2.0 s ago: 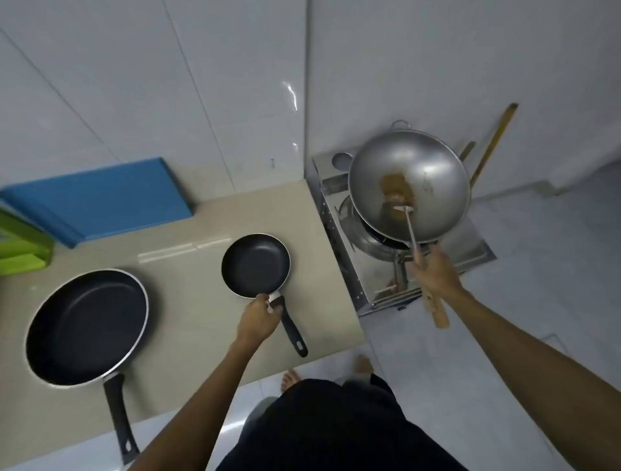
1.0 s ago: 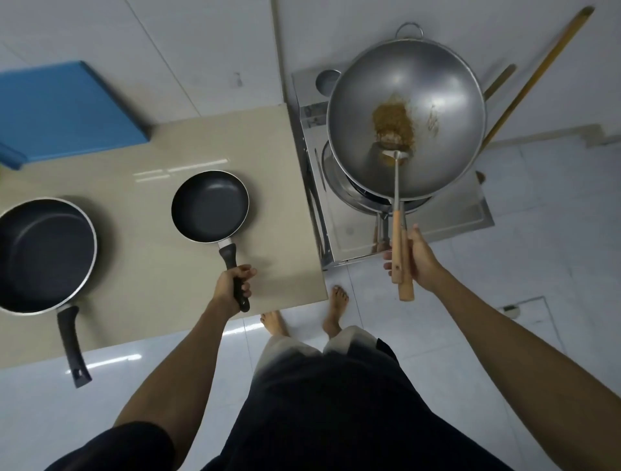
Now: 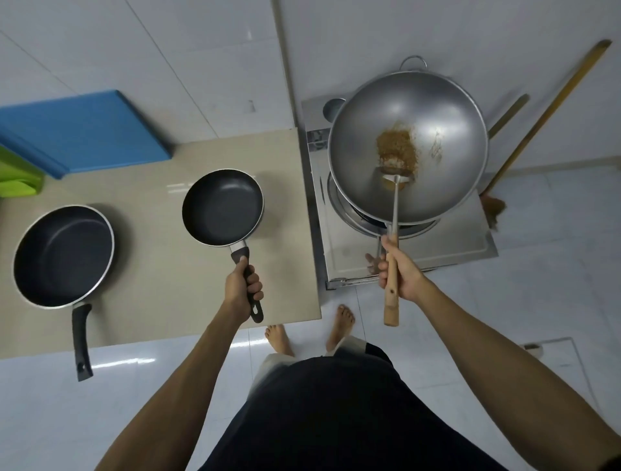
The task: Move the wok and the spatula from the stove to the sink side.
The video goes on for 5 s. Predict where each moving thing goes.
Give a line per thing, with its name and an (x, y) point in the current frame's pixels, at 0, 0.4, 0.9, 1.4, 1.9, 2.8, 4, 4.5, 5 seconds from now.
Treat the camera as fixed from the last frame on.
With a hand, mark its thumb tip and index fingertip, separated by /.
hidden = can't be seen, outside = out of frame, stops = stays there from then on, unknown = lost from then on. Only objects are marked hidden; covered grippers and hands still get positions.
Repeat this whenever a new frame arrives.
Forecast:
steel wok with wooden handle: (408, 148) (408, 149) (406, 142) (237, 179) outside outside outside outside outside
metal spatula with wooden handle: (395, 223) (399, 225) (415, 226) (280, 272) (39, 386) outside outside outside outside
small black frying pan: (223, 207) (270, 188) (241, 181) (37, 316) outside outside outside outside outside
left hand: (248, 260)/(248, 275) (279, 254)/(279, 272) (264, 248)/(264, 267) (105, 372)/(115, 392) outside outside outside outside outside
right hand: (379, 238)/(375, 258) (384, 259)/(386, 263) (405, 263)/(410, 269) (290, 313)/(297, 320) (78, 424)/(90, 416) outside outside outside outside

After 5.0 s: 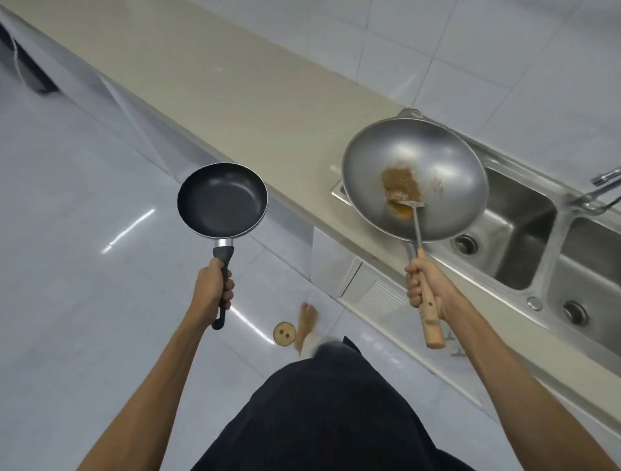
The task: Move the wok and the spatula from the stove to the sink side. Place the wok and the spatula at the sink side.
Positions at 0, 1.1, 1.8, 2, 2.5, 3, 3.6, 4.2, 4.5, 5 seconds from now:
steel wok with wooden handle: (414, 180) (427, 143) (432, 147) (432, 148) (433, 150) (433, 152) (434, 156) (433, 155) stops
metal spatula with wooden handle: (419, 243) (402, 183) (406, 186) (405, 188) (400, 196) (399, 201) (401, 206) (406, 185) (405, 191) (405, 191)
small black frying pan: (222, 200) (284, 110) (299, 109) (301, 113) (298, 119) (295, 128) (296, 108) (299, 102) (303, 103) (304, 103)
left hand: (221, 266)/(227, 276) (252, 131)/(251, 138) (269, 127)/(269, 134) (274, 132)/(274, 139) (271, 139)/(272, 147) (270, 150)/(271, 158) (270, 134)/(271, 141) (265, 113)/(263, 118) stops
right hand: (404, 274)/(413, 277) (378, 190)/(380, 190) (381, 194)/(384, 193) (380, 197)/(381, 196) (371, 202)/(371, 207) (368, 207)/(371, 215) (374, 205)/(391, 217) (366, 177)/(390, 184) (355, 155)/(381, 161) (350, 156)/(375, 162)

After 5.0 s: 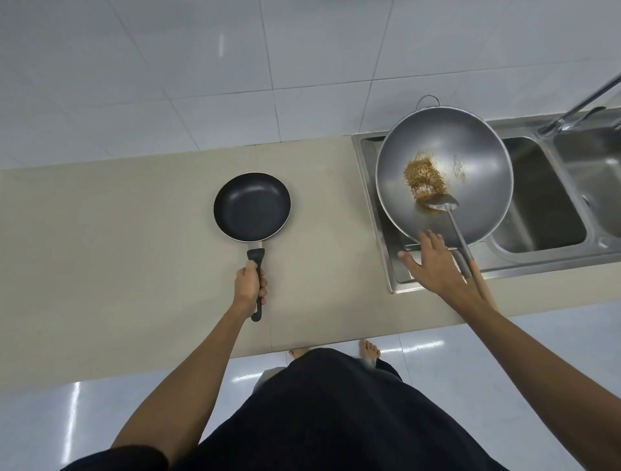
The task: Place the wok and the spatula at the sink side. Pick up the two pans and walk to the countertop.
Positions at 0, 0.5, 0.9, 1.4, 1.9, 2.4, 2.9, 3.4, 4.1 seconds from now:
left hand: (254, 269)/(262, 277) (257, 267)/(266, 276) (266, 247)/(246, 243) (435, 227)/(411, 191) outside outside outside outside outside
right hand: (402, 253)/(421, 235) (402, 251)/(422, 234) (411, 243)/(430, 232) (550, 247)/(559, 239) outside outside outside outside outside

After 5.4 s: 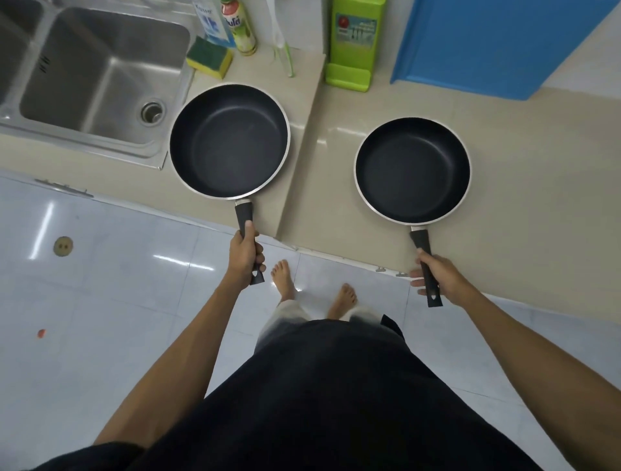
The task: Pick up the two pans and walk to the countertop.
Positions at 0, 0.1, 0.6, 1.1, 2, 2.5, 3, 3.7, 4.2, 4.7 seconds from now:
medium black frying pan: (412, 171) (413, 170) (413, 169) (412, 171) (249, 110) (118, 103) (2, 83) outside outside outside
large black frying pan: (230, 141) (230, 141) (229, 141) (229, 143) (24, 145) outside outside outside outside outside
left hand: (251, 223)/(256, 238) (250, 222)/(260, 238) (249, 225)/(267, 248) (244, 229)/(256, 250) (28, 273)/(52, 289) outside outside outside outside outside
right hand: (416, 251)/(413, 265) (418, 249)/(412, 268) (419, 247)/(418, 272) (420, 250)/(419, 271) (252, 230)/(263, 252) (119, 199)/(136, 216) (0, 151)/(20, 162) outside outside outside

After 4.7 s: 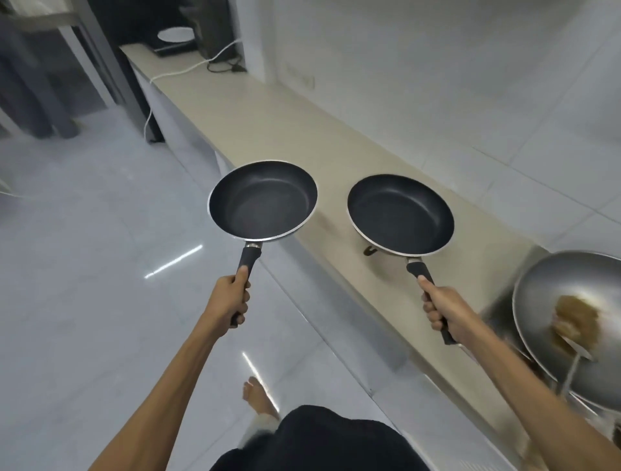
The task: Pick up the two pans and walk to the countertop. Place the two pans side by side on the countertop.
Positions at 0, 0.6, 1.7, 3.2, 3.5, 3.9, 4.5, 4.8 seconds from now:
medium black frying pan: (401, 215) (349, 155) (338, 134) (330, 130) (331, 133) (328, 136) (324, 141) (325, 143)
large black frying pan: (263, 200) (236, 117) (275, 85) (278, 92) (275, 89) (271, 88) (272, 93) (270, 94)
left hand: (243, 265)/(249, 288) (213, 156)/(213, 173) (247, 110)/(242, 119) (245, 112)/(238, 120) (242, 110)/(236, 120) (239, 109)/(233, 118) (238, 114)/(231, 122) (237, 115)/(230, 125)
right hand: (418, 278)/(426, 298) (342, 202)/(342, 213) (304, 173)/(303, 174) (293, 166)/(292, 165) (295, 168)/(293, 170) (290, 170)/(288, 174) (283, 174)/(280, 177) (282, 178)/(280, 180)

